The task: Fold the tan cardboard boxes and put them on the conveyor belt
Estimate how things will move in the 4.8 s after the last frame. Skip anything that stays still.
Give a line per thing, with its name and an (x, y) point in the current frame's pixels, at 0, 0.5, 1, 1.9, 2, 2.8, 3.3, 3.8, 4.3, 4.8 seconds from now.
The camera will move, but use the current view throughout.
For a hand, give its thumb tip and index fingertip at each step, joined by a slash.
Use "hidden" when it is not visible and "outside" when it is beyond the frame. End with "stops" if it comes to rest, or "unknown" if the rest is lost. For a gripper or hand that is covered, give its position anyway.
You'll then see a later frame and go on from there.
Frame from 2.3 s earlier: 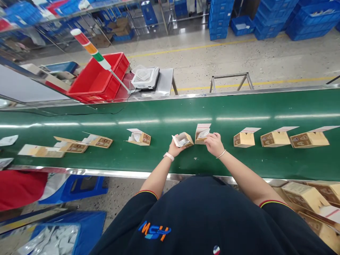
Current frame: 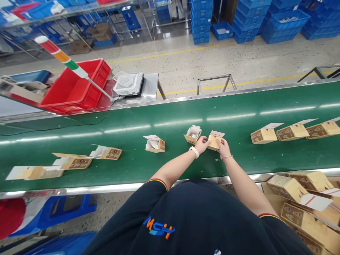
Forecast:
tan cardboard box: (215, 141) (218, 138) (238, 137) (284, 133) stops
tan cardboard box: (193, 135) (200, 132) (193, 150) (203, 145) (205, 145) (218, 142) (249, 148) stops
tan cardboard box: (155, 144) (155, 144) (155, 144) (155, 144) (155, 144) (155, 144) (197, 139) (182, 148) (197, 153) (204, 155)
left hand: (211, 142)/(206, 141) (204, 141)/(194, 131) (190, 156)/(193, 140) (205, 153)/(205, 144) (208, 152)/(207, 144) (216, 142)/(211, 139) (195, 149)/(193, 139) (187, 149)/(189, 141) (192, 160)/(196, 150) (200, 156)/(203, 152)

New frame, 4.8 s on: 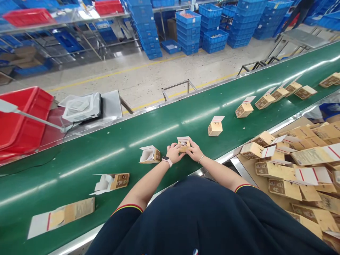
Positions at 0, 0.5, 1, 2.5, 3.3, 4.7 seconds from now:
tan cardboard box: (184, 145) (191, 141) (202, 135) (258, 103) stops
tan cardboard box: (150, 154) (150, 154) (150, 154) (181, 136) (190, 131) (208, 128)
left hand: (184, 153)/(185, 149) (190, 152)/(192, 143) (194, 147)/(194, 147) (182, 147)/(180, 136) (195, 139)/(193, 136) (202, 145)/(200, 144)
right hand: (185, 150)/(183, 147) (193, 146)/(189, 147) (197, 142)/(197, 145) (184, 146)/(183, 134) (193, 139)/(192, 139) (199, 128)/(202, 130)

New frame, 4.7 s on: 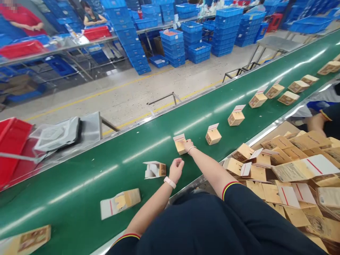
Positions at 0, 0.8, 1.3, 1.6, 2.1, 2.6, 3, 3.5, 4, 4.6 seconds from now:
tan cardboard box: (181, 145) (200, 136) stops
tan cardboard box: (155, 169) (176, 155) (183, 152) (185, 151) (191, 146) (195, 140) (289, 175) (274, 178) hidden hidden
tan cardboard box: (121, 203) (121, 203) (121, 203) (121, 203) (121, 203) (121, 203) (176, 159) (179, 159) (183, 162) (190, 157)
left hand: (182, 161)/(181, 160) (170, 166)/(167, 155) (173, 156)/(172, 157) (179, 151)/(175, 149) (180, 185)/(180, 182) (155, 178)/(148, 167) (169, 174)/(168, 155) (174, 171)/(174, 158) (175, 176)/(175, 160) (180, 164)/(178, 153)
right hand: (180, 142)/(184, 143) (170, 167)/(168, 158) (179, 153)/(181, 156) (181, 151)/(184, 148) (185, 145)/(187, 144) (186, 145)/(195, 136) (281, 173)/(302, 181) (267, 177)/(286, 185) (182, 177)/(183, 162) (185, 168)/(195, 152)

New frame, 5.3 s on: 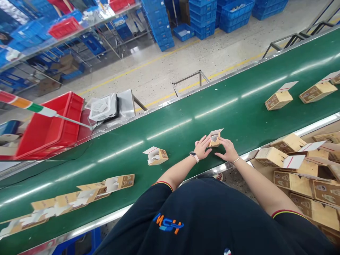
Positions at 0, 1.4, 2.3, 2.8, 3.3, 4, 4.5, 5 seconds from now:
tan cardboard box: (215, 139) (233, 129) outside outside hidden hidden hidden hidden
tan cardboard box: (156, 156) (156, 156) (156, 156) (156, 156) (156, 156) (156, 156) (219, 140) (225, 141)
left hand: (212, 149)/(212, 139) (230, 132)/(223, 130) (181, 151)/(169, 144) (185, 150)/(175, 141) (200, 150)/(192, 134) (214, 154)/(202, 136) (215, 150)/(218, 143) (222, 142)/(217, 139)
right hand: (214, 153)/(215, 142) (235, 133)/(241, 133) outside (333, 149)/outside (312, 135)/(326, 136) (218, 158)/(225, 151) (219, 152)/(221, 142) (227, 140)/(231, 139)

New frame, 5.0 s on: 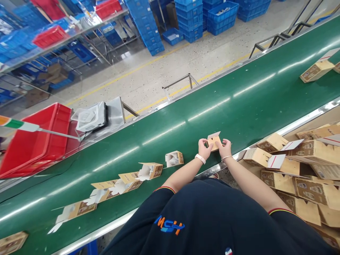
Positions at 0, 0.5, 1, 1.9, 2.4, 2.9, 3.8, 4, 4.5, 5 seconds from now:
tan cardboard box: (214, 142) (220, 140) (269, 150) stops
tan cardboard box: (174, 159) (174, 159) (187, 152) (208, 155) (212, 135) (220, 139) (226, 136) (224, 147) (284, 206) (282, 205)
tan cardboard box: (151, 171) (151, 171) (151, 171) (151, 171) (151, 171) (151, 171) (151, 171) (151, 171) (218, 139) (227, 156)
left hand: (212, 144)/(207, 140) (213, 149)/(210, 146) (192, 161)/(179, 151) (208, 163)/(203, 162) (212, 150)/(199, 136) (217, 147)/(217, 144) (219, 142)/(215, 138) (206, 166)/(201, 161) (211, 144)/(196, 131) (217, 160)/(208, 145)
right hand: (216, 141)/(221, 139) (214, 145)/(221, 137) (259, 152)/(272, 148) (208, 160)/(212, 153) (211, 148)/(222, 135) (219, 144)/(217, 143) (218, 142)/(227, 129) (218, 155)/(228, 144) (263, 205)/(293, 217) (219, 168)/(226, 157)

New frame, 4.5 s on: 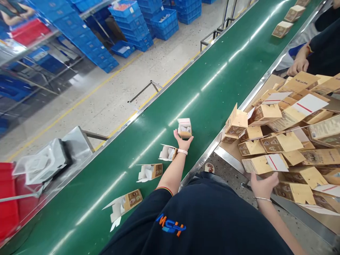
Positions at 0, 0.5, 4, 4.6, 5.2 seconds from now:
tan cardboard box: (184, 128) (196, 141) hidden hidden hidden
tan cardboard box: (168, 152) (168, 152) (214, 116) (205, 106) (212, 84)
left hand: (192, 137)/(174, 130) (201, 149)/(189, 139) (217, 124)/(207, 112) (231, 160)/(227, 141) (185, 166)/(186, 163)
right hand: (249, 171)/(272, 170) (205, 157)/(207, 144) unknown

